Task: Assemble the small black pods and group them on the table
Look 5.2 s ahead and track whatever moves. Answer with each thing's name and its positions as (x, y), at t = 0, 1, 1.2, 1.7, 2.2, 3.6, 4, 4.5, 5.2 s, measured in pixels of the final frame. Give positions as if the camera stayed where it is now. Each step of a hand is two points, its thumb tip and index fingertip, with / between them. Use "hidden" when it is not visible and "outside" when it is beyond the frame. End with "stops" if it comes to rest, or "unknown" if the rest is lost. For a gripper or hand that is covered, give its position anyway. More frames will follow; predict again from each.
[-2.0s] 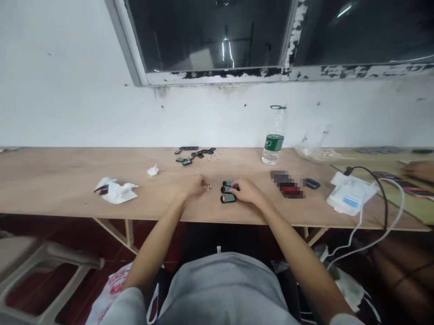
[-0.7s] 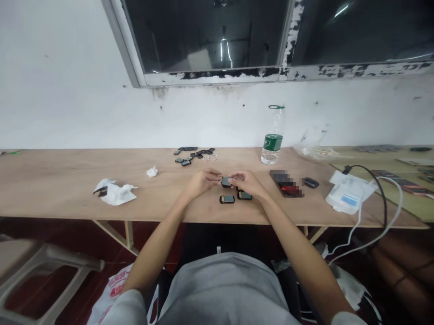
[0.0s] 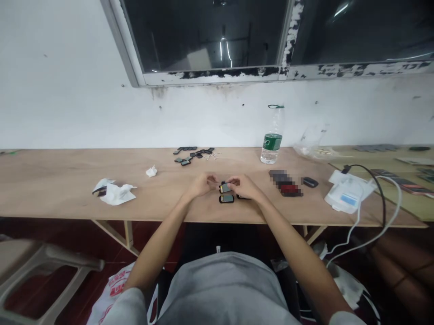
left hand: (219, 188)/(218, 183) (209, 190)/(210, 188) (209, 189)/(211, 188) (219, 183)/(221, 180) (221, 180)/(222, 178) (227, 196)/(231, 192) (225, 191)/(227, 189) (228, 197)/(227, 190) (229, 195)/(226, 190)
right hand: (228, 185)/(225, 184) (234, 187)/(229, 184) (235, 187)/(228, 181) (229, 180)/(227, 176) (227, 180)/(226, 176) (235, 180)/(229, 182) (245, 195)/(242, 191) (243, 196)/(241, 195) (243, 194)/(244, 194)

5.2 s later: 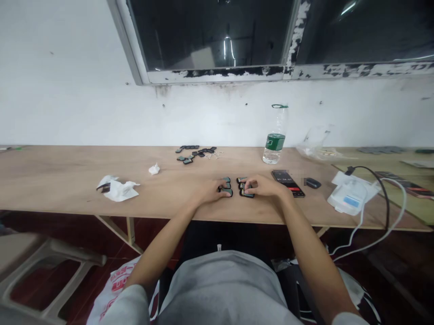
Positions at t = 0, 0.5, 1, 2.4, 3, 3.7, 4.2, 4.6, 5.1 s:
small black pod: (241, 181) (241, 181) (240, 181) (241, 181) (241, 181) (251, 180) (248, 173) (233, 176) (231, 176)
left hand: (231, 195)/(228, 189) (229, 192)/(230, 190) (229, 192)/(230, 189) (211, 179)/(215, 181) (211, 183)/(213, 184) (213, 185)/(214, 185) (215, 177)/(217, 181) (223, 179)/(229, 177) (221, 178)/(227, 177)
right hand: (245, 193)/(246, 194) (246, 190)/(243, 187) (244, 188)/(240, 187) (256, 181)/(253, 181) (256, 184)/(251, 181) (253, 181)/(252, 182) (249, 175)/(247, 173) (233, 177)/(231, 174) (230, 178)/(229, 174)

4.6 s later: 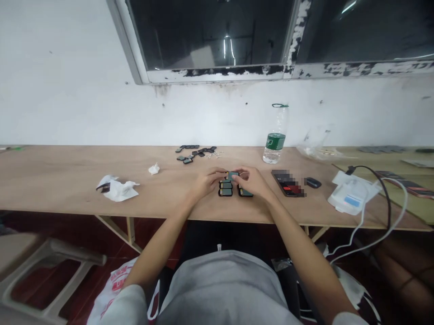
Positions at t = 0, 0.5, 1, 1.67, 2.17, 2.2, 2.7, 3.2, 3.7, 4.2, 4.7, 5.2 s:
small black pod: (233, 176) (231, 176) (231, 175) (233, 175) (249, 178) (249, 178) (241, 179) stops
small black pod: (240, 187) (240, 187) (240, 187) (240, 187) (240, 187) (240, 187) (240, 187) (243, 186) (243, 185) (233, 180) stops
left hand: (222, 178)/(229, 177) (221, 178)/(227, 177) (219, 177)/(227, 175) (217, 171)/(220, 170) (209, 182)/(211, 180) (209, 183)/(212, 180) (210, 186)/(213, 183) (214, 185)/(213, 184) (209, 181)/(214, 179) (223, 179)/(229, 177) (219, 180)/(229, 179) (223, 182)/(230, 178)
right hand: (232, 177)/(230, 173) (229, 177)/(229, 173) (229, 176)/(229, 173) (233, 175)/(235, 172) (252, 176)/(252, 174) (252, 177)/(252, 175) (247, 181)/(241, 180) (247, 182)/(244, 180) (245, 186)/(249, 187) (234, 181)/(234, 178) (230, 179)/(230, 178) (230, 179)/(231, 178)

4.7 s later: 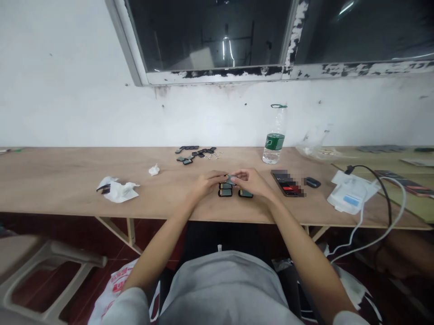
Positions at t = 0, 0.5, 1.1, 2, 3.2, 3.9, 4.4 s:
small black pod: (231, 179) (231, 180) (248, 182) (244, 185) stops
small black pod: (245, 194) (245, 194) (245, 194) (244, 193) (230, 181) (231, 177) (238, 174)
left hand: (219, 180)/(229, 179) (223, 182)/(229, 179) (208, 178)/(206, 179) (207, 179)/(208, 180) (221, 179)/(224, 177) (218, 179)/(229, 173) (210, 168)/(214, 167)
right hand: (230, 180)/(230, 178) (230, 180)/(231, 178) (247, 182)/(247, 180) (248, 197)/(248, 193) (232, 181)/(234, 178) (231, 175)/(237, 175) (239, 175)/(242, 173)

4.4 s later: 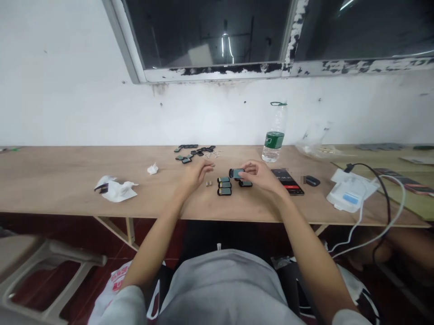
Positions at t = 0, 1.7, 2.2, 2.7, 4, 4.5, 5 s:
right hand: (238, 174)/(241, 172) (234, 186)/(233, 188) (233, 189)/(232, 190) (233, 189)/(233, 191) (229, 203)/(227, 194) (228, 203)/(224, 195) (227, 194)/(225, 190)

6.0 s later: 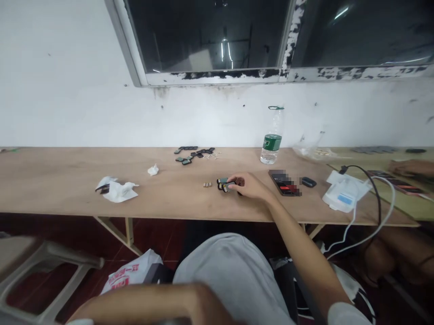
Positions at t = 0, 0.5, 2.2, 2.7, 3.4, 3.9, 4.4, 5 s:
small black pod: (227, 187) (226, 186) (228, 181) (226, 195) stops
right hand: (230, 187)/(226, 184) (227, 185)/(225, 183) (227, 179)/(228, 179) (226, 193)/(227, 193) (231, 186)/(224, 189) (232, 188)/(230, 188) (231, 188)/(227, 186) (230, 184)/(226, 183)

